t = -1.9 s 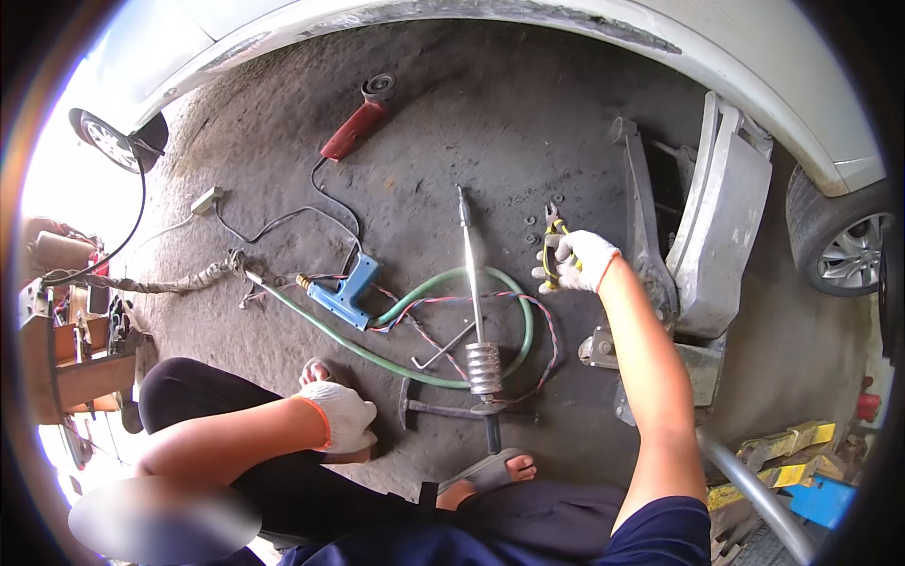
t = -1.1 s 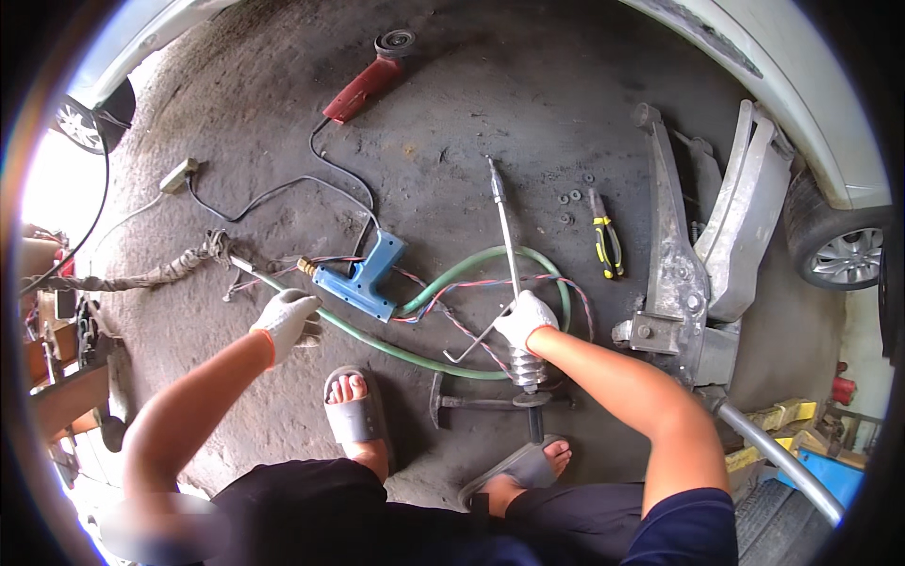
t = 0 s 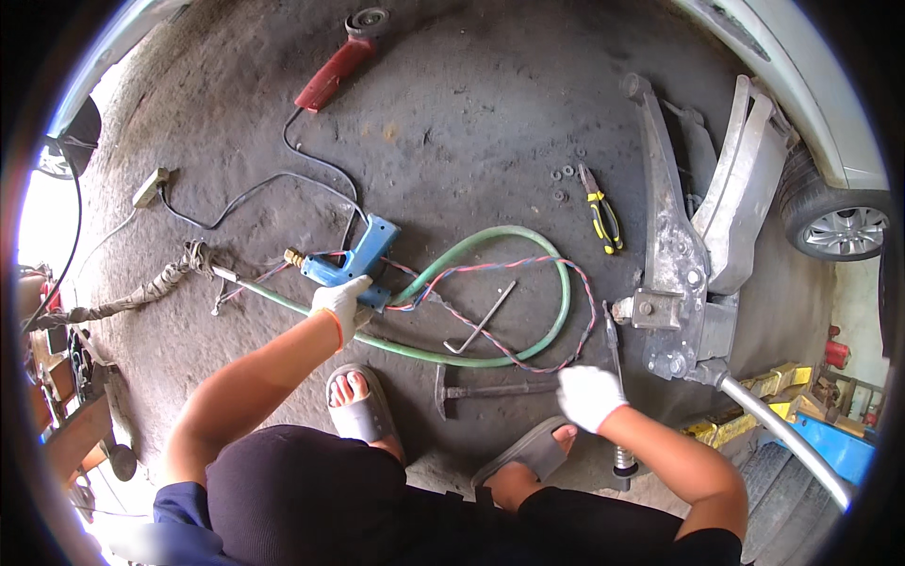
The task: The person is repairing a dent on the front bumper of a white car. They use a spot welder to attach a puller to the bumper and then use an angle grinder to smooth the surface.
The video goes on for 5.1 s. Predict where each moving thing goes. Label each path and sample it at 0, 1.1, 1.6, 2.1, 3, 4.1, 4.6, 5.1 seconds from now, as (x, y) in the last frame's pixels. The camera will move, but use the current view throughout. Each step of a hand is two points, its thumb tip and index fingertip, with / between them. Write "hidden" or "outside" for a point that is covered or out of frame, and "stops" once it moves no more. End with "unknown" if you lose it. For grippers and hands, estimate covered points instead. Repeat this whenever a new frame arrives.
blue spot welder gun: (349, 273) (258, 298) (259, 288) (225, 270) hidden hidden (232, 281) (247, 270)
left hand: (367, 279)/(362, 285) (292, 316)/(269, 291) (230, 325)/(230, 307) (134, 389)/(136, 389) unknown
right hand: (569, 390)/(571, 386) (391, 316)/(362, 241) (292, 307)/(276, 267) (246, 288)/(265, 272) (248, 293)/(274, 273) (263, 291)/(279, 267) (256, 301)/(268, 283) (270, 285)/(284, 270)

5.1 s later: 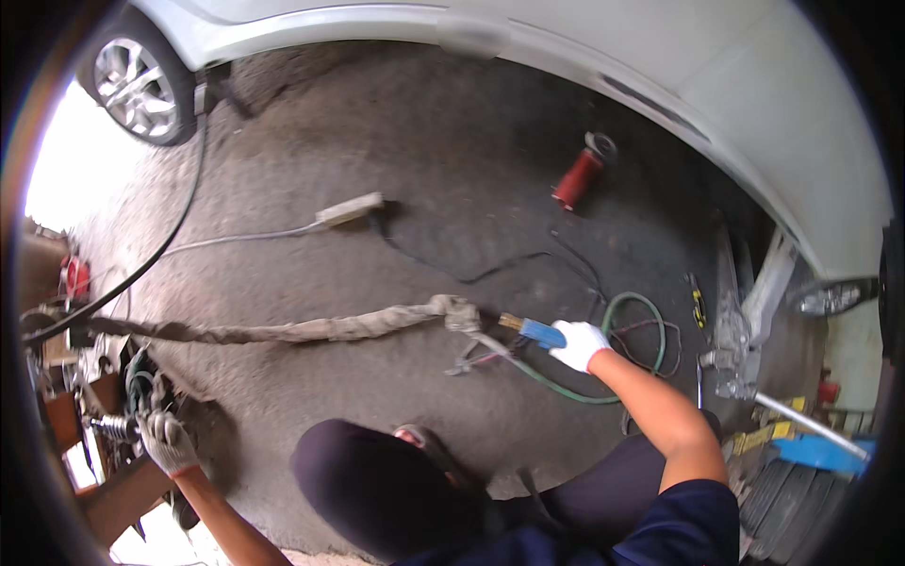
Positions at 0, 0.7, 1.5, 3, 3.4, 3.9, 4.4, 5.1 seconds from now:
blue spot welder gun: (543, 334) (608, 347) (609, 391) (704, 359) (665, 378) (646, 389) (634, 399) (655, 397)
slide hammer puller with triangular copper tip: (119, 426) (669, 294) (691, 336) (789, 304) (754, 328) (727, 349) (764, 331) (771, 287)
left hand: (137, 414)/(144, 418) (663, 382)/(655, 389) (675, 379)/(658, 371) (681, 362)/(678, 340) (657, 380)/(654, 364) (656, 392)/(655, 364) (640, 377)/(640, 385) (661, 378)/(664, 385)
right hand: (553, 346)/(558, 335) (599, 346)/(587, 331) (690, 321)/(689, 336) (799, 277)/(790, 305) (749, 334)/(739, 352) (714, 338)/(709, 351) (768, 322)/(760, 322) (770, 281)/(767, 288)

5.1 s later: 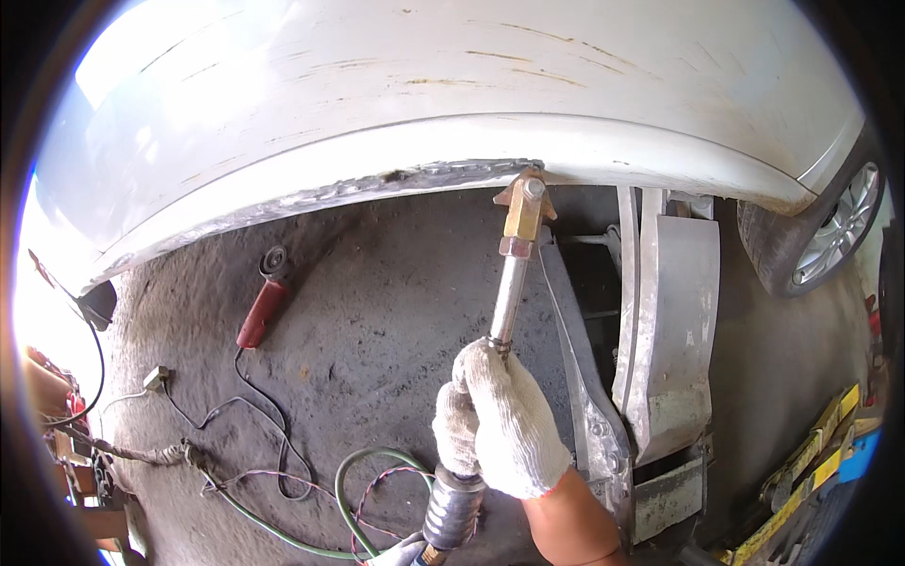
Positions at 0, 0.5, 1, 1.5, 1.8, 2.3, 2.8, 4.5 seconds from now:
slide hammer puller with triangular copper tip: (492, 368) (479, 377) (467, 415) (459, 412) (465, 391) (497, 395) (478, 378) (485, 393)
left hand: (423, 537)/(432, 547) (440, 554)/(441, 556) (441, 555)/(443, 558) (419, 552)/(424, 558) (412, 544)/(421, 551) (402, 534)/(418, 552) (406, 529)/(415, 553) (394, 536)/(407, 555)
right hand: (463, 356)/(461, 380) (446, 347)/(459, 366) (412, 473)/(415, 471) (398, 484)/(393, 479) (488, 337)/(456, 420) (489, 380)/(473, 425) (464, 360)/(452, 403) (473, 379)/(456, 416)

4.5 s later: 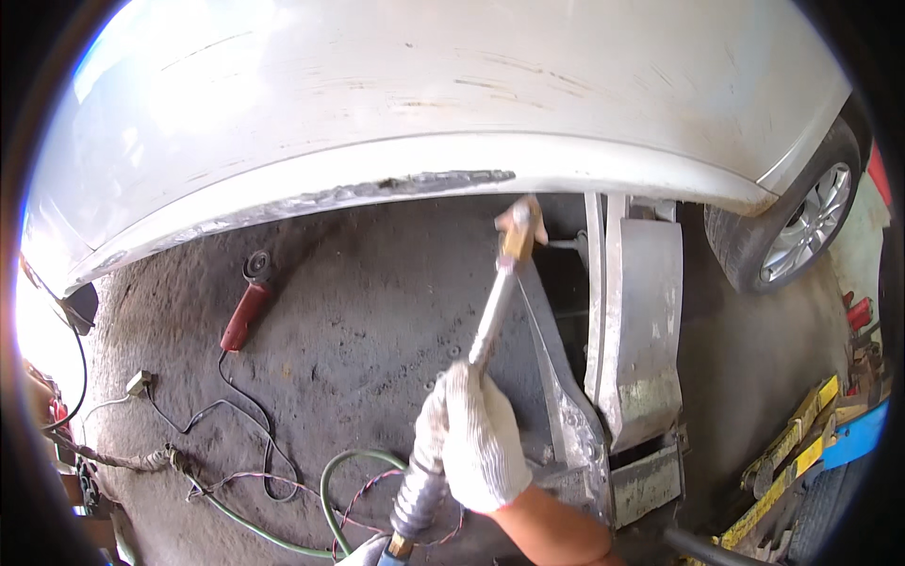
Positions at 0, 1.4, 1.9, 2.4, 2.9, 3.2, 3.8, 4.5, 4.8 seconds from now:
blue spot welder gun: (393, 556) (400, 556) outside outside outside outside outside outside outside
slide hammer puller with triangular copper tip: (468, 376) (438, 386) (432, 400) (428, 406) (432, 406) (442, 404) (440, 403) (421, 408) (432, 404)
left hand: (381, 534)/(396, 552) outside outside outside outside outside outside outside outside
right hand: (457, 363)/(441, 398) (362, 426)/(378, 449) (371, 401)/(383, 446) (373, 400)/(383, 443) (380, 400)/(387, 441) (390, 395)/(398, 434) (388, 392)/(395, 433) (370, 393)/(375, 437) (379, 397)/(388, 440)

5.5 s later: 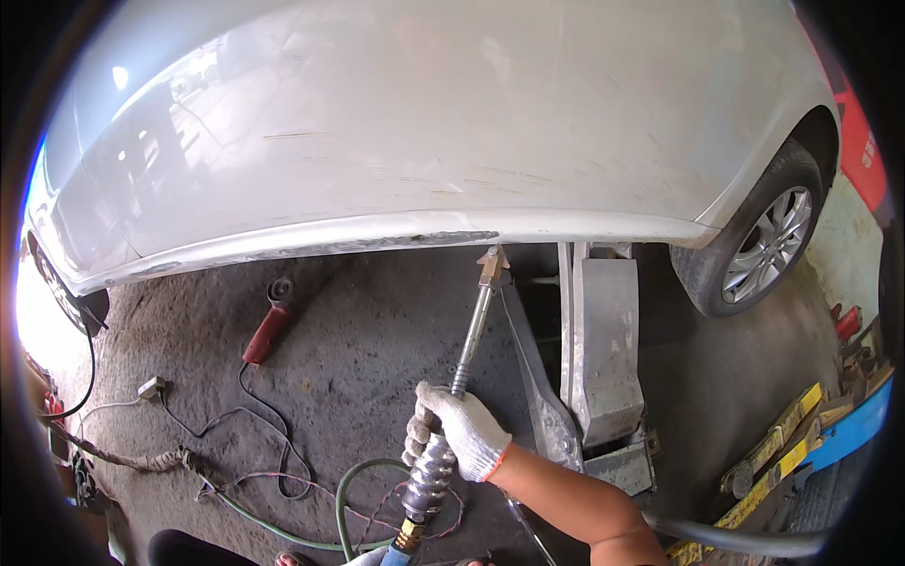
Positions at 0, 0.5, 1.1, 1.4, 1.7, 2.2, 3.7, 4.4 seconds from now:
blue spot welder gun: (397, 555) (399, 558) (399, 558) (398, 559) (398, 560) (404, 558) (376, 560) (366, 552)
slide hammer puller with triangular copper tip: (457, 388) (451, 387) (453, 384) (450, 384) (450, 385) (450, 386) (438, 386) (437, 383)
left hand: (390, 542)/outside (393, 548)/outside (394, 551)/outside (392, 545)/outside (394, 547)/outside (405, 554)/outside (389, 550)/outside (358, 548)/(371, 562)
right hand: (420, 385)/(428, 417) (411, 389)/(418, 419) (415, 387)/(420, 417) (411, 386)/(418, 416) (410, 385)/(417, 416) (411, 385)/(420, 418) (400, 378)/(406, 409) (389, 405)/(396, 412)

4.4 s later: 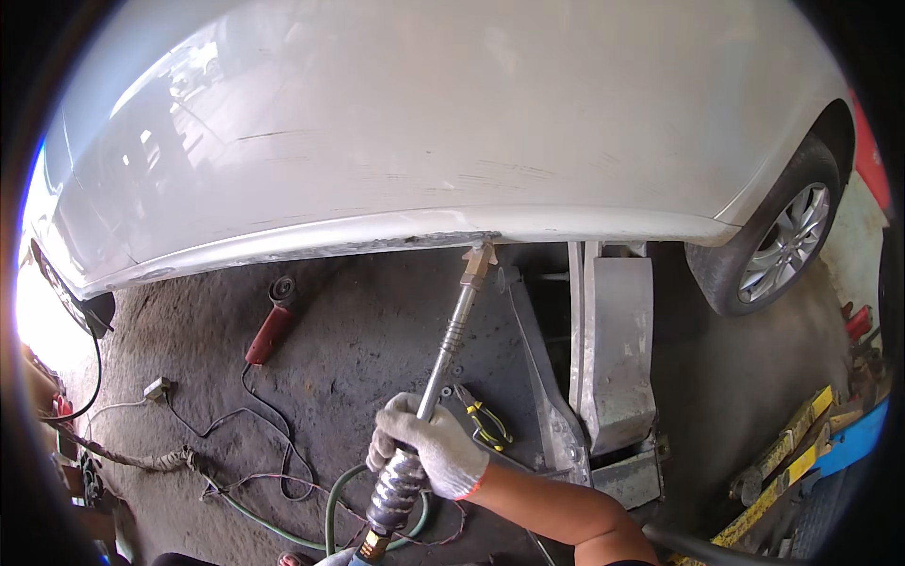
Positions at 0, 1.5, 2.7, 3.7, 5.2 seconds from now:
blue spot welder gun: (365, 558) hidden (371, 540) (372, 542) (362, 538)
slide hammer puller with triangular copper tip: (431, 396) (447, 362) (436, 385) (435, 385) (429, 390)
left hand: (357, 553)/outside (372, 551)/(382, 557) (369, 549)/(377, 550) (372, 551)/(379, 551) outside/(372, 554)
right hand: (381, 419)/(388, 426) (423, 364)/(428, 395) (375, 456)/(383, 451) (375, 452)/(385, 447) (372, 454)/(370, 446)

